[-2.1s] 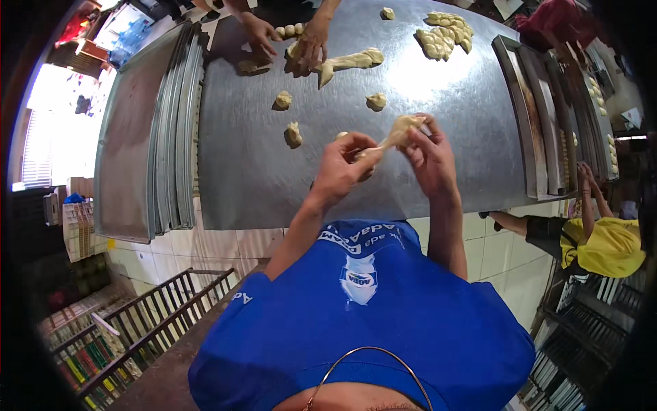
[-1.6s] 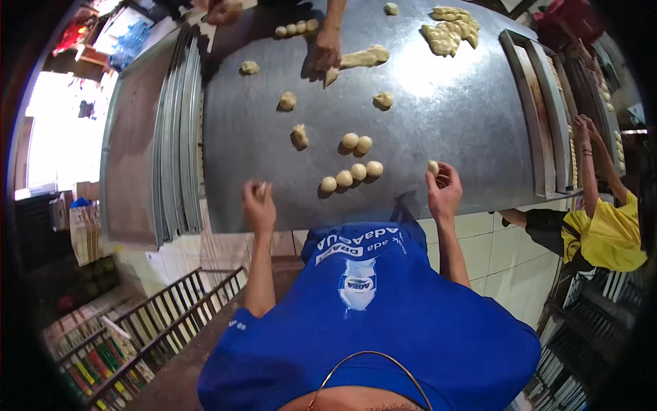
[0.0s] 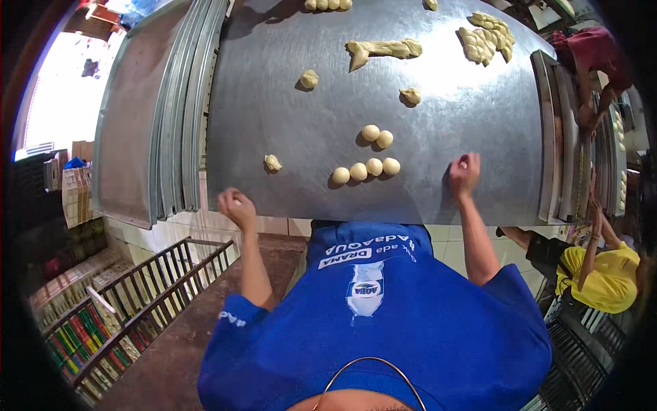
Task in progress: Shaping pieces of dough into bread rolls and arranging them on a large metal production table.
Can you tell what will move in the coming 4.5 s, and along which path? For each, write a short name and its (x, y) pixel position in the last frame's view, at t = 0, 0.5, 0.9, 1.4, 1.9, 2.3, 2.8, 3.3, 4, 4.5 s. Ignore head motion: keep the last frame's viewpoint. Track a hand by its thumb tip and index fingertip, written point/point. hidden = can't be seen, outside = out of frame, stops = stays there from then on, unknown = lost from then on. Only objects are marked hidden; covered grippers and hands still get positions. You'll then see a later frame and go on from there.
row of four dough balls: (366, 171) (366, 171) (366, 171) (376, 165) (276, 183) (153, 199) (156, 193) (131, 202) stops
row of four dough balls: (377, 136) (377, 136) (374, 138) (371, 133) (371, 125) (195, 118) (127, 174) (133, 175) stops
small dough lump: (308, 79) (308, 79) (308, 79) (308, 79) (308, 79) (308, 79) (308, 79) (308, 79) (308, 79) (316, 107)
small dough lump: (410, 96) (410, 96) (410, 96) (410, 96) (410, 96) (410, 96) (410, 96) (410, 96) (410, 96) (405, 183)
left hand: (240, 194)/(238, 189) (265, 200)/(260, 186) (355, 136)/(369, 112) (375, 174)/(379, 151) (291, 179)/(285, 173) (162, 201)/(155, 188) (159, 199)/(156, 183) (139, 194)/(134, 186) (293, 103)/(274, 88) (307, 181)/(311, 170)
right hand: (458, 160)/(460, 161) (438, 169)/(442, 155) (394, 148)/(394, 131) (404, 137)/(407, 124) (369, 133)/(367, 113) (199, 126)/(197, 108) (131, 156)/(133, 140) (395, 129)/(399, 128) (416, 112)/(433, 105) (402, 189)/(407, 181)

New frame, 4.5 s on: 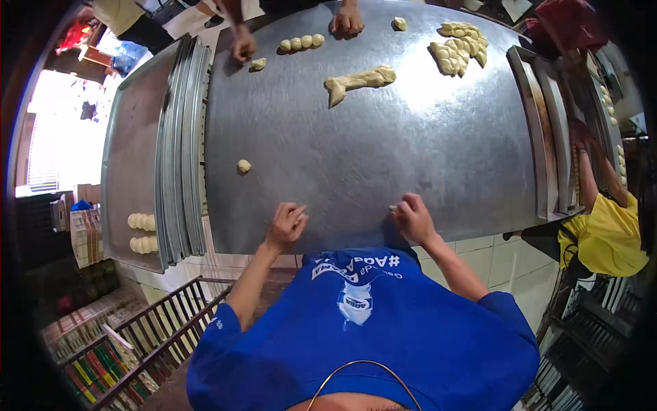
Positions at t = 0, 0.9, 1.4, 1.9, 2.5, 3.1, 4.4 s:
small dough lump: (304, 150) (325, 199) (348, 198) stops
small dough lump: (395, 209) (367, 192) (362, 196) stops
long dough strip: (359, 80) (359, 80) (359, 80) (355, 83) (370, 133) (351, 152) (320, 125)
left hand: (304, 217)/(305, 207) (328, 192)/(328, 186) (348, 203)/(345, 183) (319, 212)/(313, 198) (372, 152)/(374, 152) (334, 154)/(332, 153) (420, 213)/(428, 201)
right hand: (395, 214)/(399, 205) (364, 191)/(364, 185) (364, 194)/(367, 178) (378, 84)/(385, 81) (394, 191)/(394, 183) (432, 201)/(434, 198) (491, 201)/(501, 185)

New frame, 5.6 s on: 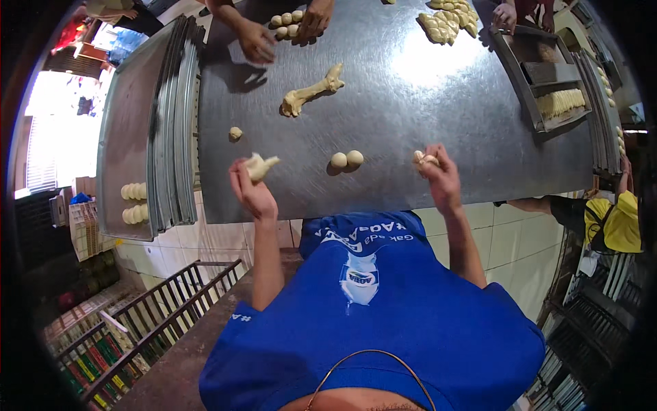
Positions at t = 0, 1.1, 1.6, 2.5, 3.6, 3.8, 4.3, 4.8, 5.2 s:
long dough strip: (312, 91) (312, 91) (312, 91) (312, 91) (312, 91) (318, 90) (335, 107) (279, 97) (286, 134)
row of four dough balls: hidden hidden hidden (368, 157) (133, 161) stops
tapered dough piece: hidden hidden hidden hidden hidden hidden (384, 115) (387, 82) (377, 83)
left hand: (241, 165)/(246, 159) (288, 185)/(289, 181) (283, 180)/(285, 174) (370, 164)/(370, 142) (160, 146)/(155, 122) (270, 119)/(272, 91) (332, 122)/(341, 110) (288, 106)/(283, 95) (233, 138)/(236, 121)
right hand: (419, 163)/(421, 161) (425, 151)/(426, 150) (431, 140)/(433, 137) (388, 162)/(392, 142) (383, 127)/(389, 114) (350, 75)/(361, 59) (376, 116)/(378, 113) (376, 131)/(398, 104) (333, 147)/(332, 130)

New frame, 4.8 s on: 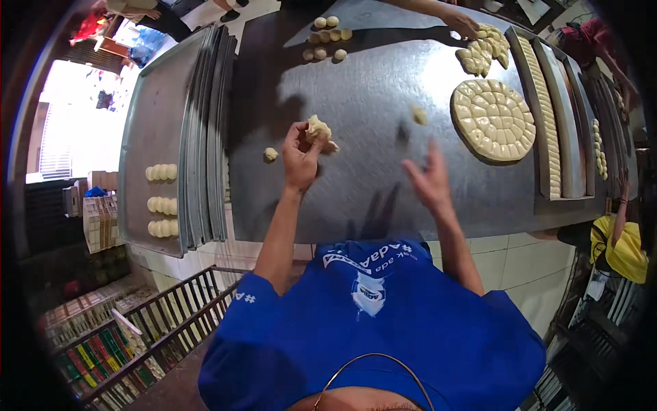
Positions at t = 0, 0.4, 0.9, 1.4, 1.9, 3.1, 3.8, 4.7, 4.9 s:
long dough strip: (319, 133) (326, 172) (337, 182) (355, 178) (345, 182) (281, 196) (349, 220) (350, 208) (324, 211)
left hand: (325, 138)/(320, 126) (273, 170)/(276, 153) (368, 192)/(366, 173) (352, 192)/(354, 172) (337, 184)/(340, 173) (261, 216)/(255, 188) (343, 222)/(325, 206) (349, 212)/(350, 189) (364, 219)/(368, 213)
right hand: (406, 165)/(428, 139) (365, 180)/(367, 166) (378, 183)/(374, 173) (543, 176)/(560, 167) (354, 183)/(358, 164) (408, 175)/(407, 147) (362, 227)/(361, 207) (373, 211)/(370, 200) (370, 216)/(367, 210)

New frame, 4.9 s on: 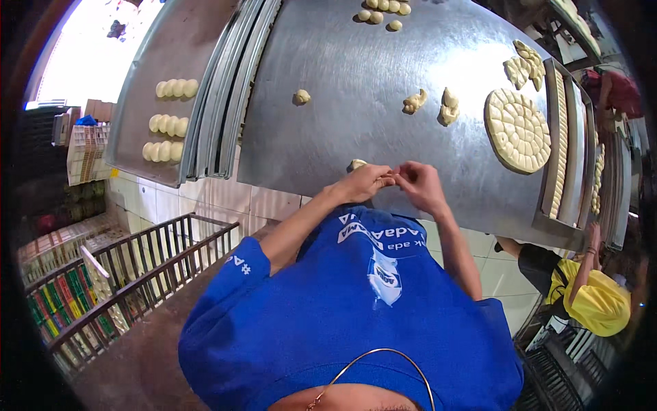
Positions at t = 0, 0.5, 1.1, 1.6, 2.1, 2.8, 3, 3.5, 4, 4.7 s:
long dough strip: (359, 165) (297, 158) hidden hidden hidden hidden hidden hidden hidden hidden
smooth dough ball: hidden hidden hidden (305, 151) (307, 151) (354, 139) (321, 149) (348, 146) (380, 151) (380, 151)
smooth dough ball: hidden hidden hidden hidden hidden hidden (442, 166) (428, 159) (398, 153) (398, 153)
left hand: (389, 186)/(393, 181) (294, 150)/(304, 142) (320, 126)/(315, 114) (312, 151)/(309, 144) (316, 152)/(311, 144) (354, 139)/(352, 133) (326, 144)/(329, 139) (351, 155)/(353, 141) (285, 94)/(262, 85) (325, 113)/(312, 111)
right hand: (396, 184)/(395, 178) (368, 109)/(426, 52) (404, 157)/(405, 151) (440, 128)/(453, 130) (435, 174)/(442, 172) (407, 146)/(413, 149) (437, 161)/(439, 161) (419, 167)/(425, 153) (426, 172)/(428, 166) (421, 172)/(423, 166)

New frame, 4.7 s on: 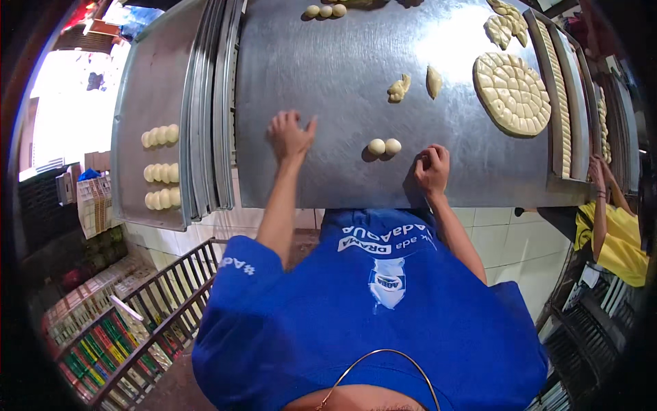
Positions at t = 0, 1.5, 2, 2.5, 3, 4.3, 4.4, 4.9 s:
small dough lump: hidden (324, 127) (327, 127) (330, 125) hidden (369, 118) stops
twisted dough scrap: (398, 88) (398, 88) (398, 88) (398, 88) (398, 88) (398, 88) (398, 88) (400, 110)
smooth dough ball: (377, 147) (368, 141) (352, 171) (257, 198) (300, 180) (357, 117) (359, 120) (353, 119)
left hand: (312, 121)/(299, 122) (317, 135)/(315, 119) (341, 161)/(350, 163) (249, 194)/(254, 193) (307, 180)/(303, 166) (353, 126)/(356, 108) (356, 124)/(359, 103) (394, 154)/(400, 145)
right hand: (422, 158)/(423, 153) (377, 152)/(373, 138) (350, 176)/(348, 171) (338, 125)/(343, 118) (426, 166)/(429, 162) (369, 125)/(370, 108) (375, 126)/(377, 109) (396, 112)/(398, 104)

